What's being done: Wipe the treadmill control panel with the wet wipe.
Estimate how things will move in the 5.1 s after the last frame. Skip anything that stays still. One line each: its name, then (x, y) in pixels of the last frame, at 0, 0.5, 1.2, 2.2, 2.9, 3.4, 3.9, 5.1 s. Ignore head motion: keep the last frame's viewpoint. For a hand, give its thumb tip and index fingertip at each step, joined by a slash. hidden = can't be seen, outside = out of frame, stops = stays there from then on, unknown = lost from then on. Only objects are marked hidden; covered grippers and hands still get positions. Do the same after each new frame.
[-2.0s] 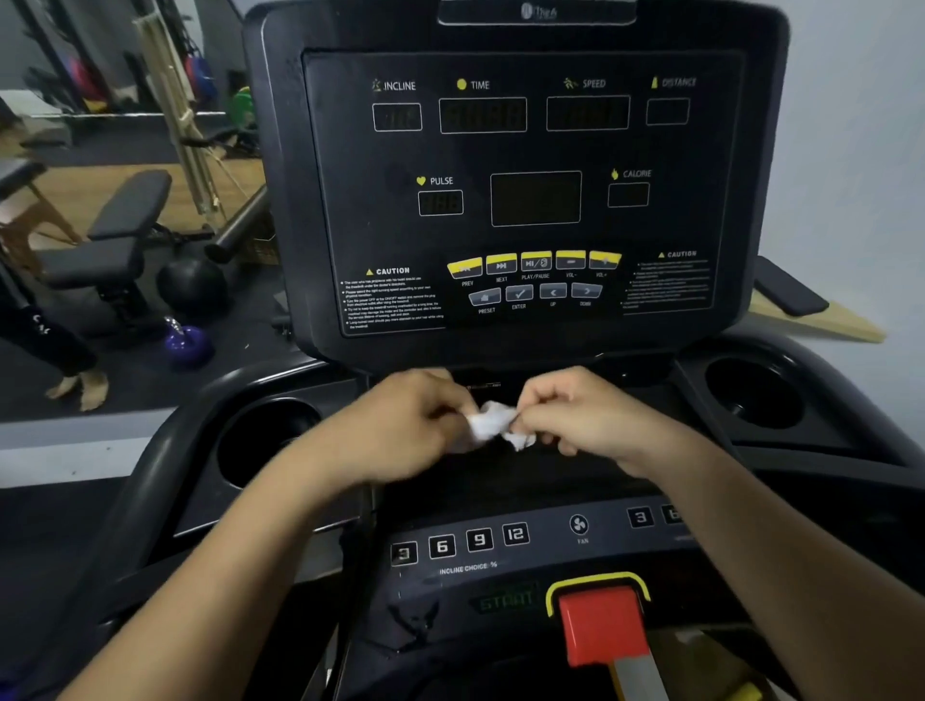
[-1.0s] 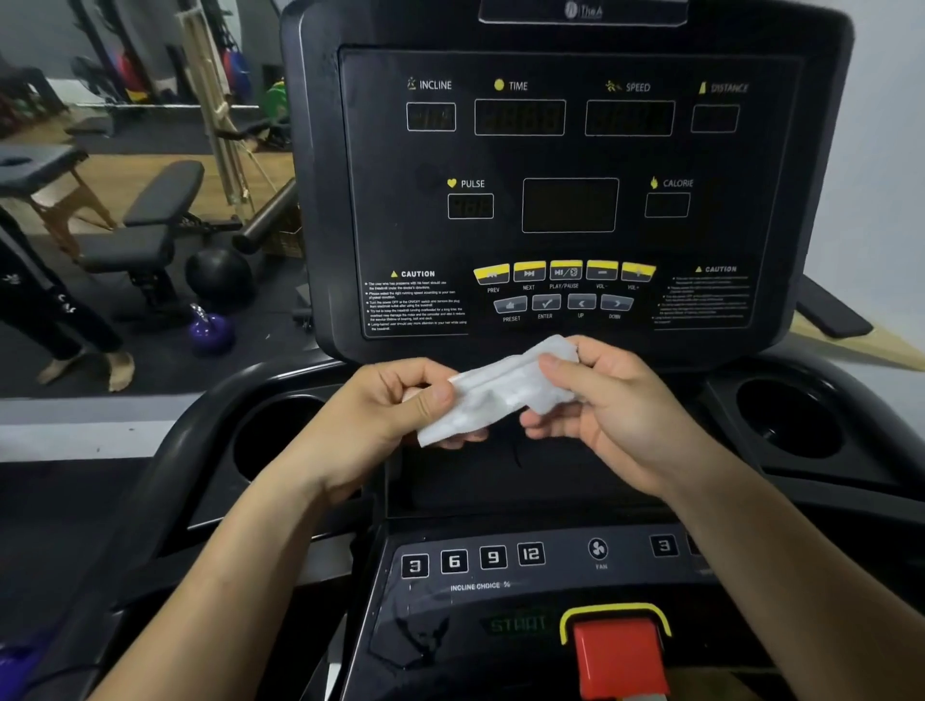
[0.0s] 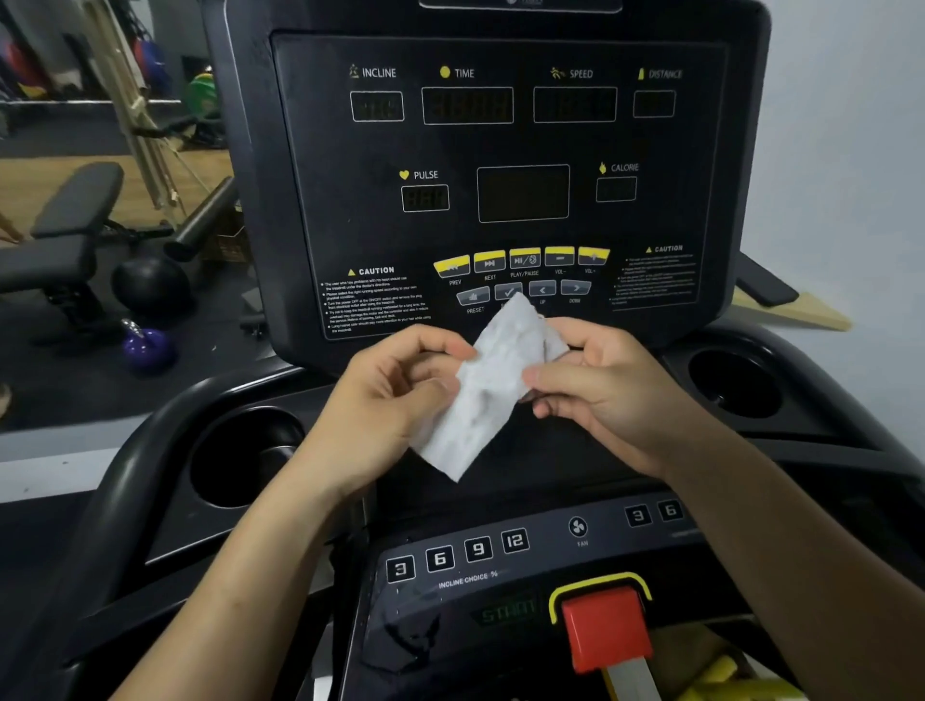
white wet wipe: (488, 384) (489, 392) (470, 417) (517, 406) (503, 418) (491, 420) (501, 414) (384, 556)
left hand: (457, 386)/(475, 362) (478, 424)/(477, 373) (472, 452)/(470, 386) (476, 534)/(437, 482) (435, 550)/(427, 487) (447, 550)/(436, 485) (453, 548)/(439, 493) (261, 585)/(339, 550)
right hand: (524, 381)/(506, 349) (525, 357)/(541, 320) (479, 442)/(464, 391) (539, 412)/(536, 419) (518, 416)/(500, 426) (508, 417)/(502, 432) (525, 405)/(510, 408) (393, 637)/(375, 549)

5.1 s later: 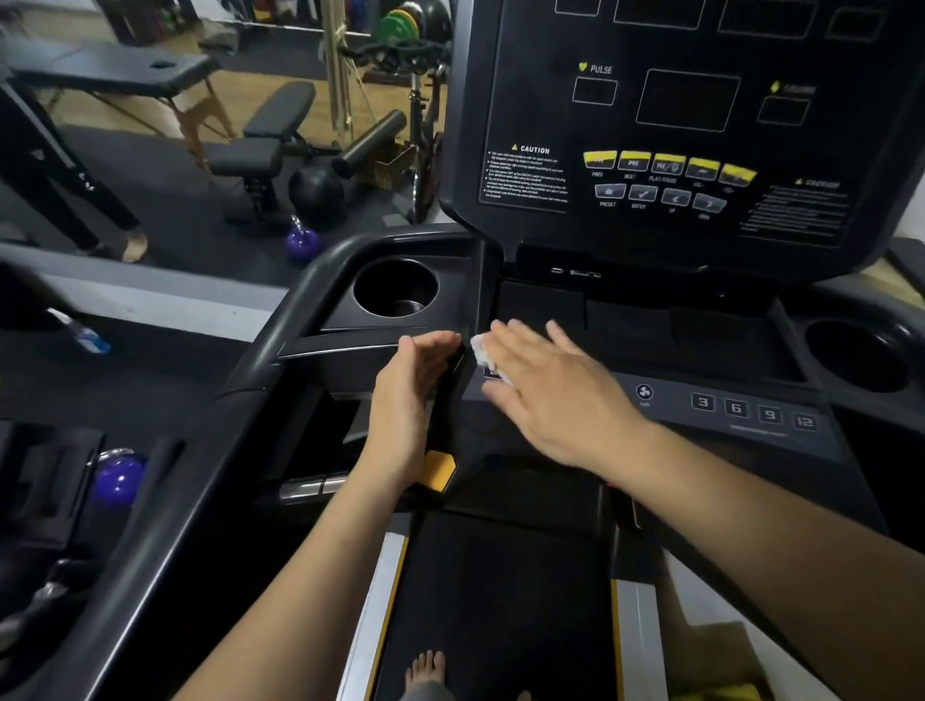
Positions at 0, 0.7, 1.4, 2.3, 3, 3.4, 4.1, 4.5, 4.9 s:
white wet wipe: (487, 354) (436, 467) (437, 379) (449, 422) (527, 391) (664, 390) (635, 407) (809, 468) (753, 480)
left hand: (405, 338)/(457, 338) (385, 336)/(444, 337) (408, 354)/(444, 351) (419, 353)/(450, 354) (469, 380)/(468, 365) (488, 384)/(476, 367) (492, 390)/(495, 367) (624, 421)/(615, 385) (621, 421)/(617, 384)
right hand: (482, 401)/(479, 355) (426, 508)/(431, 439) (443, 375)/(452, 383) (481, 438)/(464, 407) (522, 440)/(526, 405) (667, 415)/(665, 399) (665, 450)/(617, 407) (836, 515)/(807, 449) (762, 516)/(738, 455)

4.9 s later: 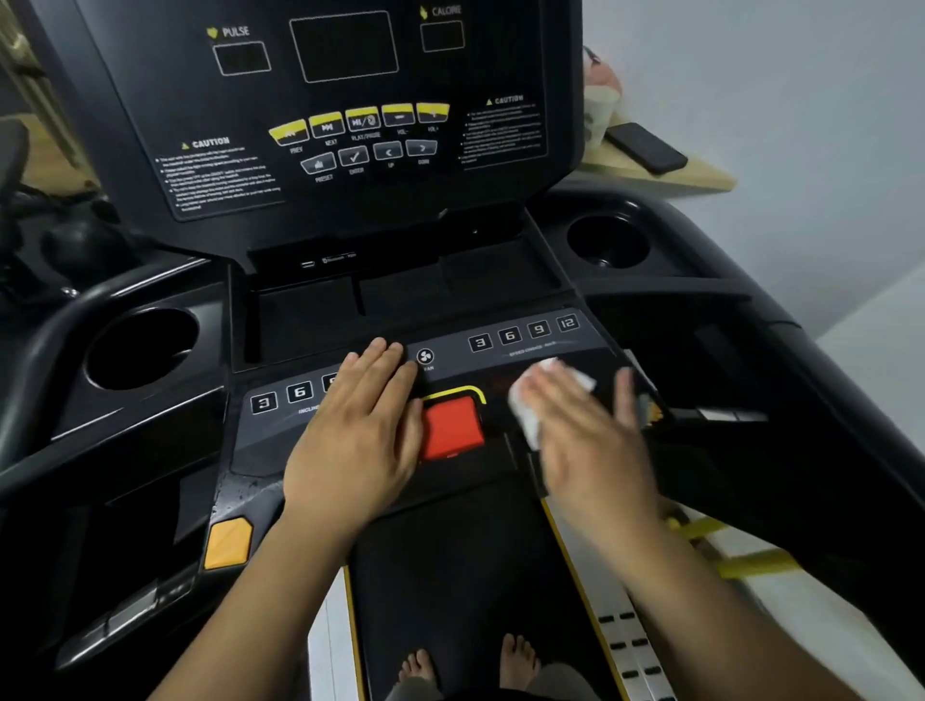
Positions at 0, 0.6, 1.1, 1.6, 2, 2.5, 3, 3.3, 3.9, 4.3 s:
white wet wipe: (543, 396) (574, 390) (463, 388) (326, 419) (245, 465) (245, 506) (264, 485) (263, 444) (265, 452) (233, 398)
left hand: (412, 397)/(402, 360) (417, 396)/(408, 360) (407, 395)/(399, 360) (267, 361)/(294, 343) (102, 439)/(189, 412) (111, 442)/(198, 418) (116, 439)/(196, 409) (121, 441)/(202, 414) (100, 448)/(188, 425) (106, 448)/(192, 423)
right hand: (558, 426)/(527, 378) (563, 414)/(554, 373) (468, 413)/(476, 348) (287, 521)/(284, 456) (254, 518)/(223, 476) (274, 552)/(222, 515) (301, 509)/(245, 481) (267, 509)/(248, 474) (277, 496)/(245, 458) (212, 445)/(231, 436)

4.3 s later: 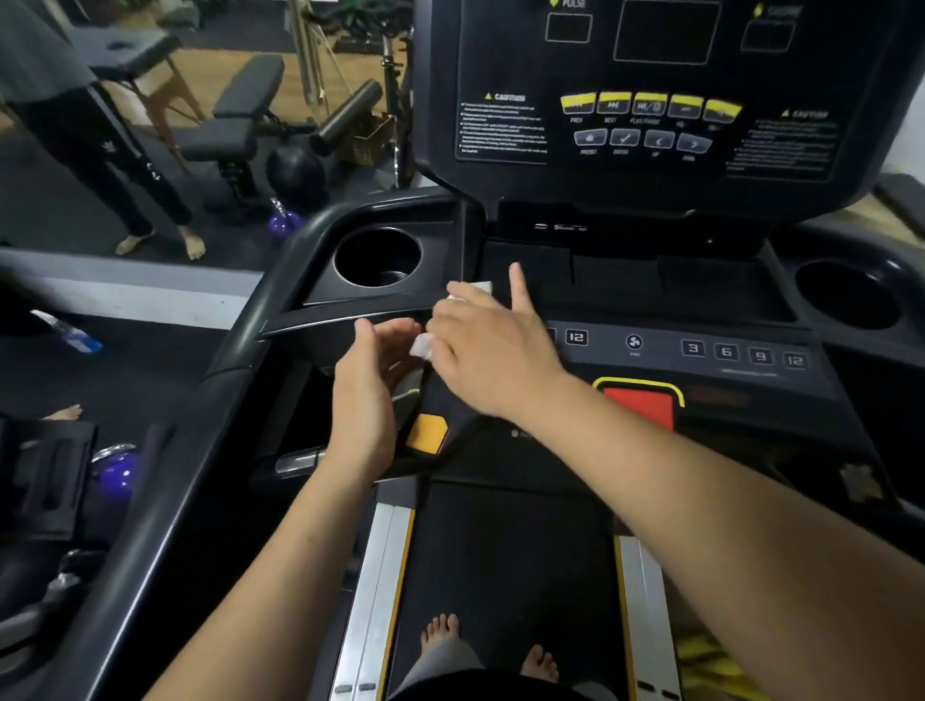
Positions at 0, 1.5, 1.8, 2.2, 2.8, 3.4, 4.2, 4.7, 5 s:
white wet wipe: (452, 318) (525, 353) (433, 389) (443, 414) (438, 348) (624, 348) (725, 375) (791, 342) (824, 448)
left hand: (361, 321)/(418, 327) (344, 321)/(413, 326) (342, 322)/(412, 329) (340, 325)/(412, 327) (354, 329)/(412, 334) (499, 388)/(455, 332) (628, 376)/(599, 313) stops
right hand: (431, 349)/(435, 349) (508, 378)/(510, 332) (412, 424)/(425, 360) (415, 469)/(422, 392) (424, 380)/(433, 341) (560, 377)/(589, 336) (739, 398)/(750, 354) (772, 339)/(817, 336) (797, 475)/(831, 422)

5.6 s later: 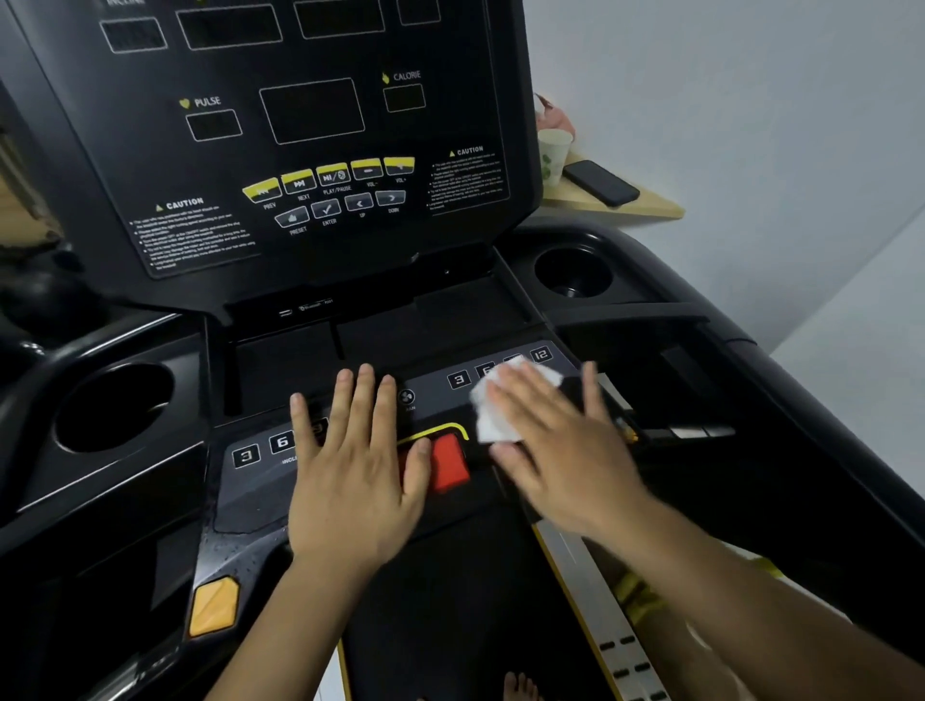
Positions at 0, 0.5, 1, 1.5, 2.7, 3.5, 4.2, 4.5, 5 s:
white wet wipe: (509, 399) (626, 424) (615, 435) (323, 421) (231, 508) (233, 489) (208, 501) (192, 467) (218, 540)
left hand: (422, 435)/(381, 383) (420, 433)/(381, 386) (403, 442)/(380, 386) (125, 511)/(147, 457) (251, 542)/(208, 470) (191, 509)/(204, 526) (199, 563)/(210, 532) (183, 510)/(202, 527) (207, 574)/(208, 584)
right hand: (511, 430)/(511, 373) (613, 439)/(631, 392) (595, 461)/(606, 400) (288, 497)/(307, 404) (235, 447)/(227, 473) (280, 413)/(285, 431) (227, 572)/(218, 511) (225, 484)/(199, 448) (284, 542)/(253, 501)

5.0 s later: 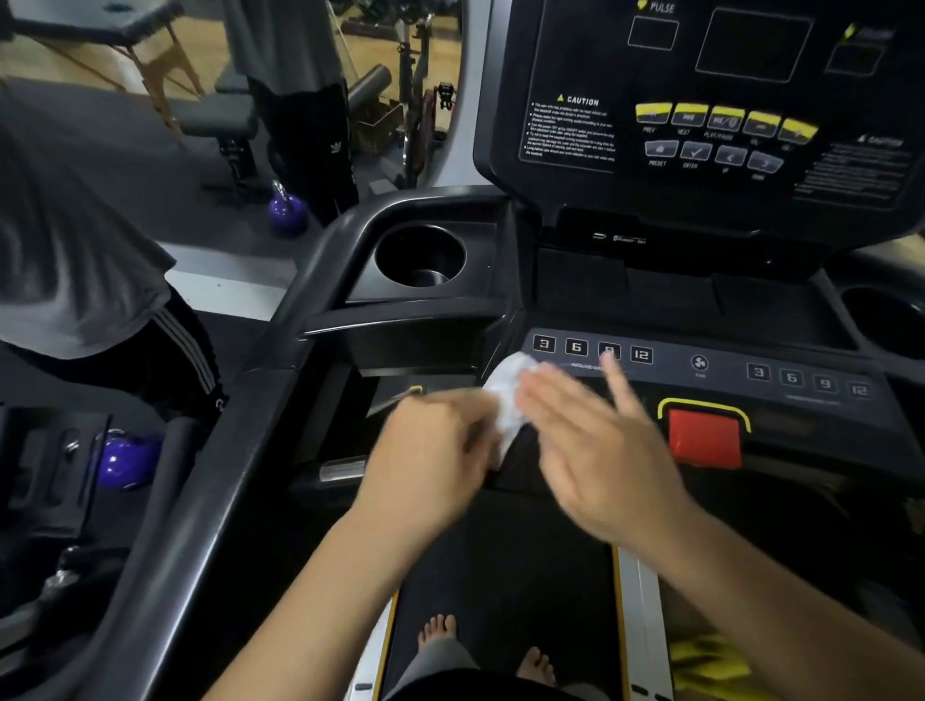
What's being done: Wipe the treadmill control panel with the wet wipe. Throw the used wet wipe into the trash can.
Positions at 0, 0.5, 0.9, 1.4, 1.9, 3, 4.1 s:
white wet wipe: (507, 399) (527, 404) (595, 462) outside hidden hidden outside
left hand: (497, 421)/(493, 428) (514, 465)/(522, 428) (586, 439)/(585, 444) outside unknown
right hand: (557, 431)/(533, 384) (554, 452)/(539, 399) (615, 471)/(614, 459) outside unknown

